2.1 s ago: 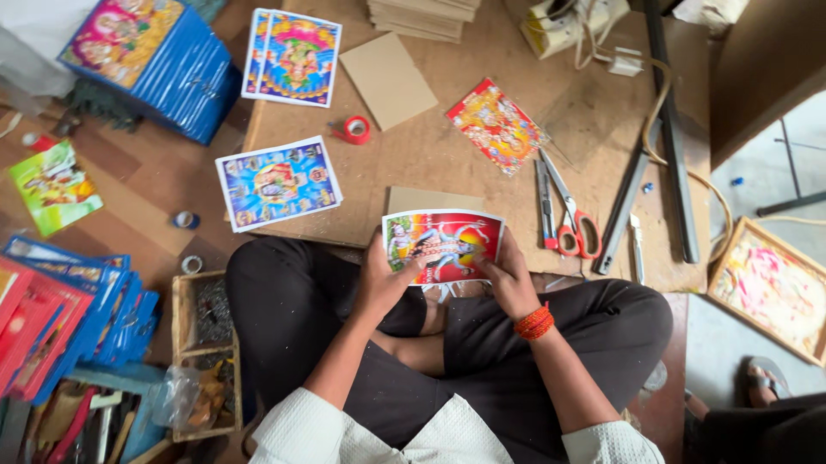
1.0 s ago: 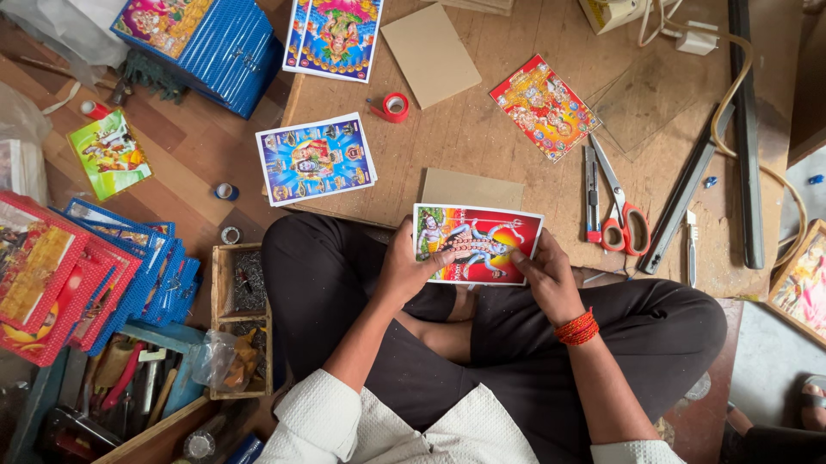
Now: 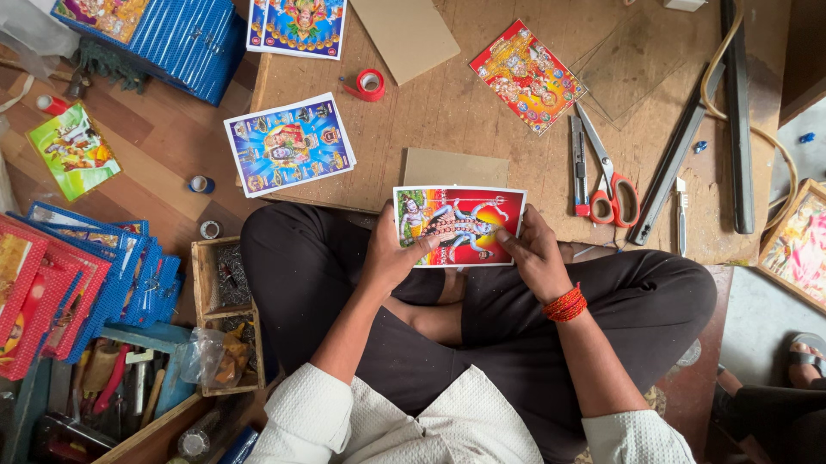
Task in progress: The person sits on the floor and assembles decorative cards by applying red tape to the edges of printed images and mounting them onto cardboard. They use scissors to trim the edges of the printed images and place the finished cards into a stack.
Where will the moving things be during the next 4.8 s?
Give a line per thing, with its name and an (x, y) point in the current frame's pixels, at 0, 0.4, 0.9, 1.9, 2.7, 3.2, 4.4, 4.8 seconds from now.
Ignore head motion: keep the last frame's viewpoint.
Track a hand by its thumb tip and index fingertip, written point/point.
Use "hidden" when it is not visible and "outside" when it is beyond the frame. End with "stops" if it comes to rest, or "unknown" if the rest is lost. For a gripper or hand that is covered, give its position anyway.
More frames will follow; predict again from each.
stack of red Kali prints: (458, 227) (456, 228) (457, 228) (397, 196) (404, 189) (408, 194) stops
orange-handled scissors: (607, 170) (607, 170) (607, 170) (610, 179) (489, 288) (492, 284) stops
left hand: (437, 237)/(417, 208) (435, 239)/(417, 210) (438, 237)/(422, 208) (381, 214)/(363, 180) (384, 210)/(357, 162) (387, 215)/(360, 166) stops
right hand: (497, 231)/(498, 214) (496, 233)/(496, 213) (497, 231)/(497, 213) (610, 211)/(636, 169) (492, 334)/(482, 272) (486, 333)/(484, 264) (498, 338)/(487, 268) (495, 339)/(490, 266)

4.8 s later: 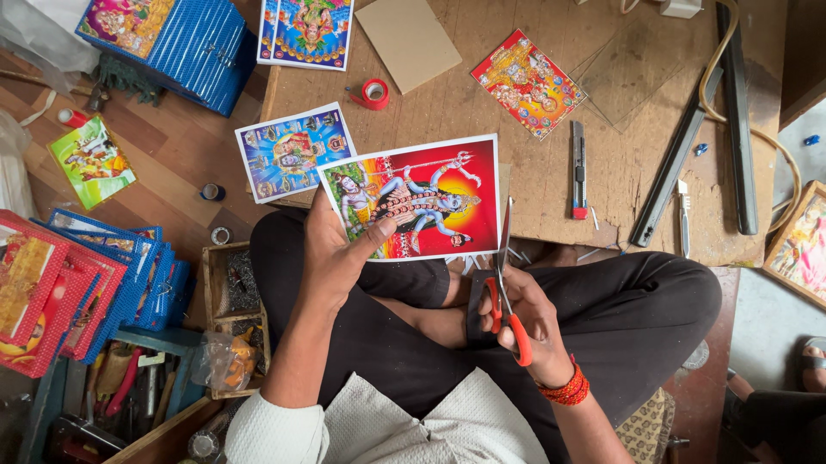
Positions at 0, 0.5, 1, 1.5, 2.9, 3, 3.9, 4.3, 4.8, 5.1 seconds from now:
stack of red Kali prints: (414, 198) (410, 200) (409, 200) (409, 201) (432, 237) (434, 238) (444, 236) (479, 248) (486, 304) (480, 305)
orange-handled scissors: (502, 286) (499, 283) (499, 280) (498, 279) (516, 282) (518, 283) (544, 259) (568, 247) (512, 265) (503, 264)
left hand: (393, 221)/(365, 171) (390, 220)/(361, 171) (388, 221)/(357, 172) (389, 223)/(358, 172) (409, 252)/(388, 210) (411, 250)/(390, 209) (425, 259)/(401, 223) (456, 278)/(434, 249) (470, 290)/(486, 229) (456, 292)/(462, 260)
right hand: (501, 337)/(496, 267) (494, 336)/(492, 268) (491, 336)/(493, 269) (487, 339)/(493, 270) (497, 332)/(526, 291) (498, 332)/(529, 291) (502, 305)/(546, 259) (493, 282)/(550, 259) (505, 307)/(527, 239) (496, 307)/(513, 244)

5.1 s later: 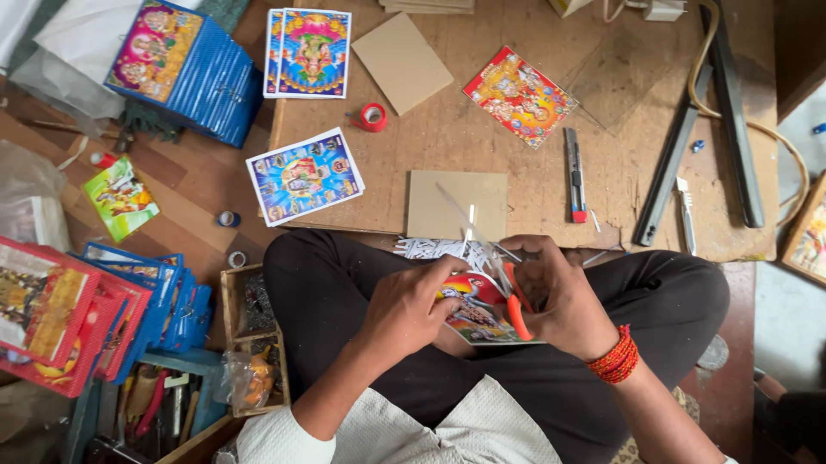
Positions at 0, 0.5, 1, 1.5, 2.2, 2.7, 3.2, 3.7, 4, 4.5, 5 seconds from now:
stack of red Kali prints: (480, 309) (399, 234) (408, 234) (409, 234) (405, 236) (402, 236) (400, 235) (399, 236) (405, 236) (430, 265) (430, 267)
orange-handled scissors: (496, 267) (528, 288) (501, 307) (502, 308) (501, 311) (501, 308) (499, 306) (499, 306) (501, 306) (512, 302) (511, 304)
left hand: (457, 298)/(460, 267) (380, 247)/(362, 219) (393, 245)/(372, 218) (393, 245)/(372, 217) (390, 250)/(368, 218) (387, 250)/(363, 218) (384, 249)/(361, 217) (384, 252)/(359, 218) (390, 252)/(366, 219) (410, 275)/(390, 243) (410, 275)/(391, 244)
right hand: (497, 311)/(508, 249) (516, 345)/(528, 292) (502, 358)/(501, 296) (505, 361)/(503, 295) (499, 365)/(502, 302) (497, 364)/(501, 304) (495, 362)/(501, 302) (491, 364)/(502, 304) (495, 359)/(504, 301) (503, 354)/(511, 293) (499, 358)/(512, 297)

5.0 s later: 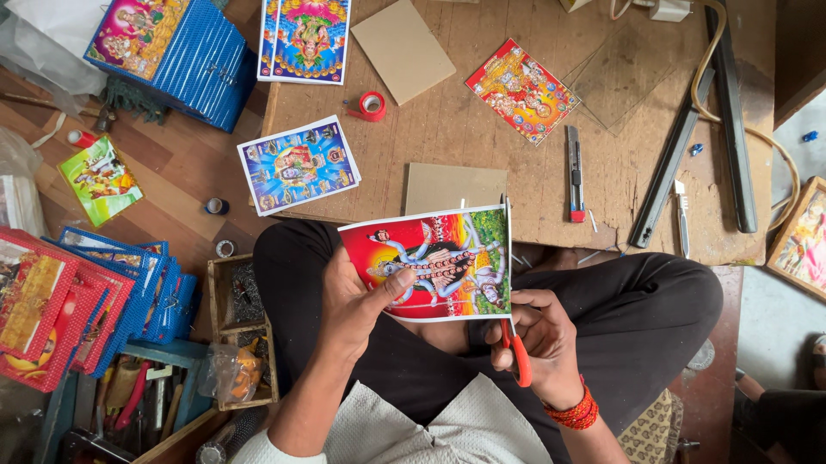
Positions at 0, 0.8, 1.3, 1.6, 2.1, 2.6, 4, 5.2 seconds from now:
stack of red Kali prints: (430, 264) (431, 254) (459, 288) (456, 296) (389, 235) stops
orange-handled scissors: (510, 304) (531, 275) (541, 259) (530, 254) (511, 299) (471, 324) stops
left hand: (410, 273)/(390, 239) (413, 274)/(392, 243) (419, 286)/(402, 249) (445, 307)/(428, 267) (390, 248)/(360, 207) (389, 244)/(360, 207) (393, 246)/(364, 213) (390, 246)/(359, 207)
right hand: (496, 359)/(510, 297) (497, 330)/(526, 285) (499, 303)/(546, 264) (499, 300)/(539, 256) (491, 352)/(510, 293) (470, 380)/(468, 312) stops

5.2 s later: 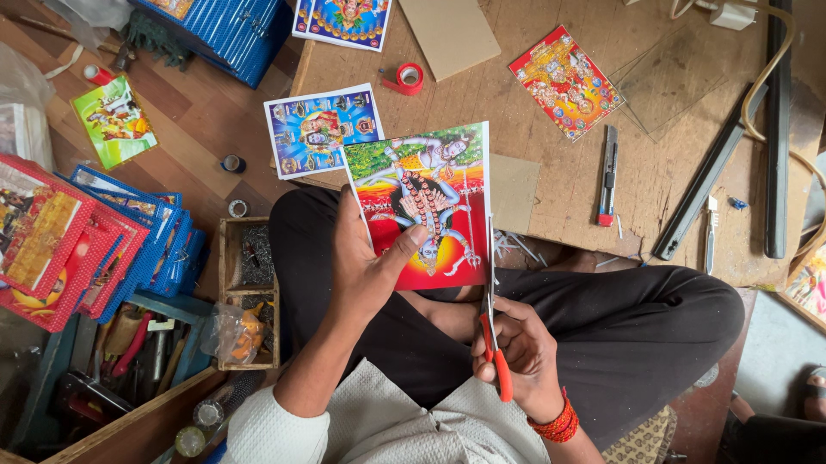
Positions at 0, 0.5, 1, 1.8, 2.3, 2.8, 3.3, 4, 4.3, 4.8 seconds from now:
stack of red Kali prints: (422, 209) (422, 212) (419, 207) (458, 250) (460, 251) (454, 254) (452, 256) (445, 257) (442, 254) (486, 297)
orange-handled scissors: (492, 312) (492, 312) (491, 306) (515, 302) (514, 300) (509, 301) (502, 306) (514, 295) (551, 281) (519, 274)
left hand: (424, 225)/(395, 180) (424, 227)/(397, 182) (422, 223)/(392, 172) (455, 260)/(437, 212) (457, 261)/(436, 215) (452, 265)/(434, 219) (450, 267)/(432, 220) (450, 271)/(426, 226) (448, 275)/(413, 228) (467, 303)/(501, 258)
right hand: (477, 369)/(492, 300) (477, 372)/(492, 302) (474, 368)/(490, 300) (496, 351)/(510, 290) (493, 353)/(509, 296) (487, 353)/(504, 298) (478, 351)/(498, 299) (486, 344)/(512, 297) (498, 317)/(548, 289) (528, 322)/(548, 277)

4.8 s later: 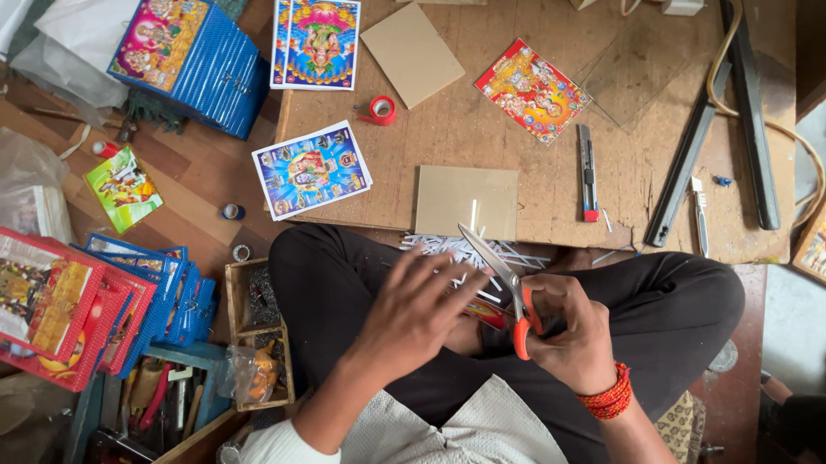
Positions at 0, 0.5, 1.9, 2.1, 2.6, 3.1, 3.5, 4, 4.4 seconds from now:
stack of red Kali prints: (480, 307) (477, 310) (396, 230) stops
orange-handled scissors: (508, 280) (534, 268) (485, 319) (484, 319) (484, 322) (482, 319) (482, 316) stops
left hand: (459, 314)/(481, 267) (449, 315)/(454, 291) (398, 238)/(373, 210) stops
right hand: (524, 325)/(535, 279) (532, 311)/(552, 273) (481, 377)/(486, 311) (480, 377)/(485, 311) (480, 379)/(483, 313) (479, 376)/(484, 310) (478, 373)/(483, 308) stops

